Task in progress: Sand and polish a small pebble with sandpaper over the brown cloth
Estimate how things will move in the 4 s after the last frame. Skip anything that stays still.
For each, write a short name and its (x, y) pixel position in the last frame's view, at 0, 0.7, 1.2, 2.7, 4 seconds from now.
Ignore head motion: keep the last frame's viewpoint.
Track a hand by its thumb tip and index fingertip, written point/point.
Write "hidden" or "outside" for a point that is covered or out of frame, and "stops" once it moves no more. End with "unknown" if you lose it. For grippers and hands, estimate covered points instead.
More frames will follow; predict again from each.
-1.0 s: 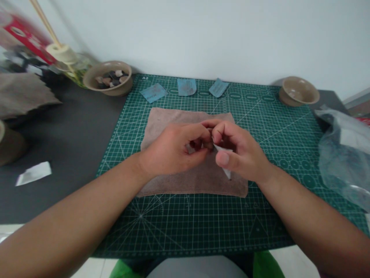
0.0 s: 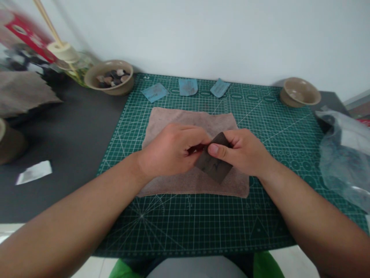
grey sandpaper piece with dark brown back: (216, 158) (223, 166) (221, 164) stops
left hand: (204, 149)/(202, 154) (209, 153)/(207, 161) (205, 149)/(204, 157) (205, 152)/(200, 160) (206, 154)/(205, 161)
right hand: (205, 156)/(216, 161) (206, 159)/(226, 164) (205, 156)/(223, 161) (202, 160)/(219, 162) (203, 162)/(216, 161)

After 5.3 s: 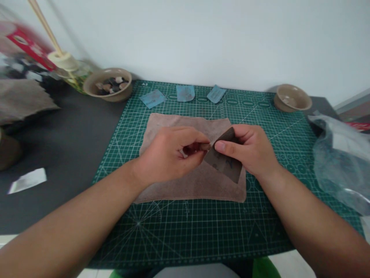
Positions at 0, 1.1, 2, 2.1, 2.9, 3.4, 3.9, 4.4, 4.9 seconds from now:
grey sandpaper piece with dark brown back: (224, 157) (222, 160) (223, 158) (221, 159) (218, 161) (216, 159) (217, 158) (218, 158) (229, 160)
small tan pebble: (205, 147) (203, 151) (204, 152) (204, 154) hidden hidden hidden hidden (207, 155)
left hand: (201, 149)/(208, 150) (199, 152)/(210, 152) (206, 154)/(213, 155) (206, 154)/(213, 156) (207, 161)/(209, 170) (203, 159)/(204, 170) (203, 160)/(205, 170) (206, 162)/(204, 171) (209, 161)/(217, 158)
right hand: (212, 148)/(216, 150) (207, 157)/(213, 155) (212, 157)/(215, 153) (210, 162)/(213, 155) (205, 169)/(214, 161) (203, 168)/(213, 160) (202, 169)/(214, 162) (200, 170)/(213, 165) (220, 158)/(222, 155)

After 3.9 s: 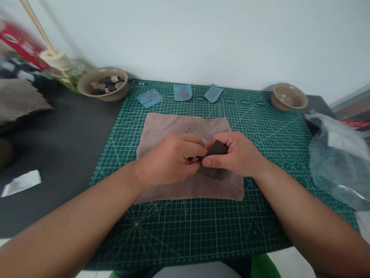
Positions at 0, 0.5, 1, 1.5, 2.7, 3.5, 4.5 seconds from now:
grey sandpaper piece with dark brown back: (214, 157) (216, 158) (226, 160) (231, 158) (214, 159) (221, 157) (218, 158)
left hand: (201, 159)/(203, 170) (204, 162)/(202, 170) (207, 160)/(214, 157) (207, 165)/(222, 155) (203, 159)/(207, 164) (205, 154)/(218, 151) (206, 157)/(214, 159)
right hand: (199, 168)/(212, 161) (198, 169)/(210, 165) (216, 158)/(220, 154) (226, 156)/(231, 155) (202, 164)/(207, 157) (210, 155)/(213, 150) (205, 163)/(217, 157)

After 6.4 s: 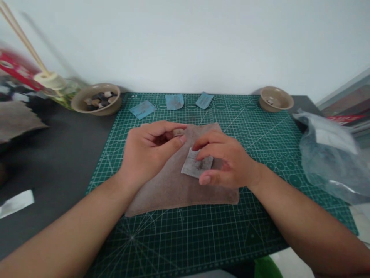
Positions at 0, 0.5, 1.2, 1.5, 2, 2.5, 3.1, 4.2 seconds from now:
small tan pebble: (179, 132) hidden hidden hidden hidden (205, 143) (209, 151) (209, 152)
left hand: (187, 139)/(189, 129) (196, 159)/(200, 161) (197, 171)/(214, 142) (197, 179)/(211, 142) (198, 173)/(205, 129) (199, 173)/(202, 145) (197, 178)/(199, 159) (203, 174)/(202, 154)
right hand: (196, 184)/(200, 166) (192, 163)/(193, 150) (209, 148)/(200, 132) (207, 149)/(200, 132) (206, 146)/(203, 128) (207, 144)/(206, 129) (212, 151)/(204, 142) (209, 159)/(212, 146)

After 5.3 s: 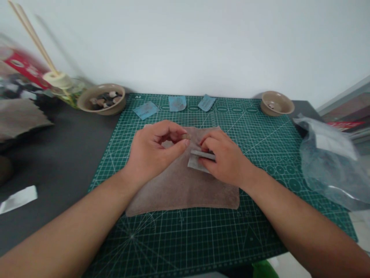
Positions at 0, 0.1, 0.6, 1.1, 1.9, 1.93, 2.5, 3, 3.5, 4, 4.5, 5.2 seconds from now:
grey sandpaper piece with dark brown back: (201, 160) (212, 148) (206, 157) (218, 148) (208, 163) (208, 163) (212, 161) (211, 162) (210, 154) (214, 165) stops
small tan pebble: (185, 137) (185, 136) (190, 144) (195, 152) (195, 152) (195, 152) (195, 152) (195, 152) (195, 158) (197, 159) (198, 160) (199, 155)
left hand: (188, 140)/(186, 136) (188, 140)/(186, 136) (194, 154)/(198, 152) (195, 155)/(198, 156) (195, 157)/(197, 157) (195, 157)/(197, 157) (195, 155)/(198, 155) (196, 154)/(198, 154) (195, 160)/(198, 161) (198, 161)/(198, 164) (200, 163)/(202, 163) (201, 161)/(203, 161)
right hand: (202, 159)/(205, 157) (206, 150)/(213, 151) (206, 167)/(214, 163) (204, 144)/(208, 129) (197, 153)/(198, 148) (197, 153)/(198, 148) (200, 152)/(206, 147) (195, 156)/(202, 151) (200, 158)/(203, 159) (199, 159)/(204, 157) (200, 158)/(205, 155) (201, 159)/(207, 154)

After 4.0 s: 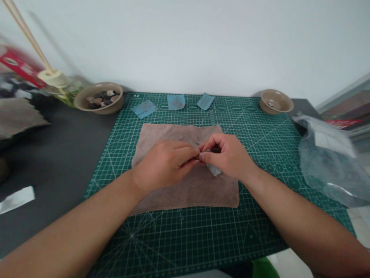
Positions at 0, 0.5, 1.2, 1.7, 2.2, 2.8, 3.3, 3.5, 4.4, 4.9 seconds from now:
grey sandpaper piece with dark brown back: (213, 164) (214, 165) (216, 165) (214, 165) (216, 165) (215, 165) (214, 165) (215, 165) (215, 169) (219, 170)
left hand: (197, 160)/(198, 163) (199, 161)/(202, 162) (200, 160)/(202, 160) (202, 163)/(204, 162) (200, 158)/(201, 156) (200, 160)/(201, 158) (200, 159)/(199, 160) (200, 160)/(200, 159) (201, 166)/(198, 167) (200, 164)/(200, 163)
right hand: (198, 158)/(203, 156) (199, 157)/(205, 154) (200, 158)/(206, 153) (198, 158)/(205, 153) (201, 157)/(211, 151) (199, 157)/(210, 152) (200, 158)/(209, 153) (201, 158)/(209, 154) (203, 163)/(205, 160) (204, 163)/(211, 158)

